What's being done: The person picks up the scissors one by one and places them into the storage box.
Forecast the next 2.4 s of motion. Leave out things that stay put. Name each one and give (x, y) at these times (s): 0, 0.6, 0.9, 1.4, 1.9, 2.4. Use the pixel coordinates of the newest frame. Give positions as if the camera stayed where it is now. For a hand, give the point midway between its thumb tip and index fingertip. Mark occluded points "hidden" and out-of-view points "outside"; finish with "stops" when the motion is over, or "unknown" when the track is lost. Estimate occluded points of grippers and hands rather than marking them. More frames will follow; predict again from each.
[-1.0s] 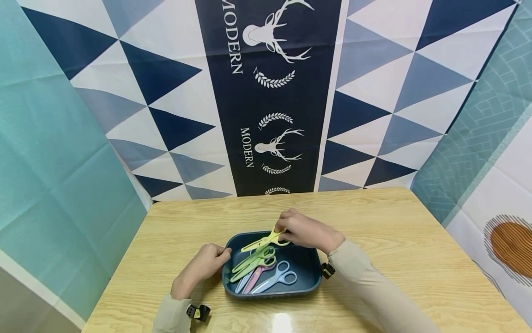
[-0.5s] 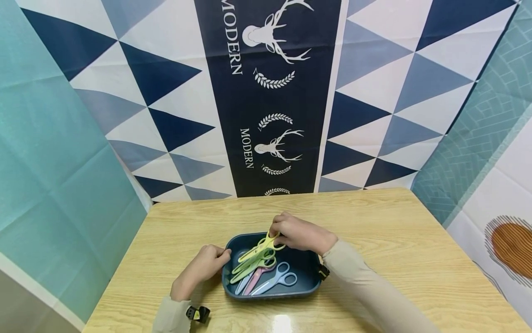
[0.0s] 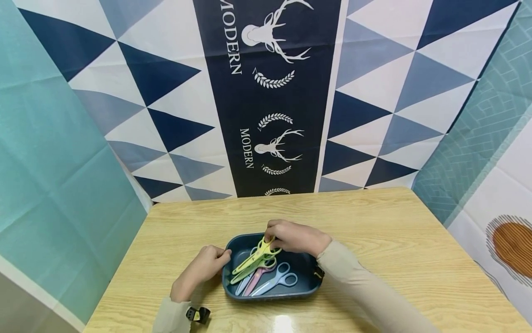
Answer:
yellow scissors: (260, 253) (256, 258) (258, 263) (259, 265) (259, 267) hidden
right hand: (276, 247) (271, 253) (271, 257) (271, 260) (271, 262) unknown

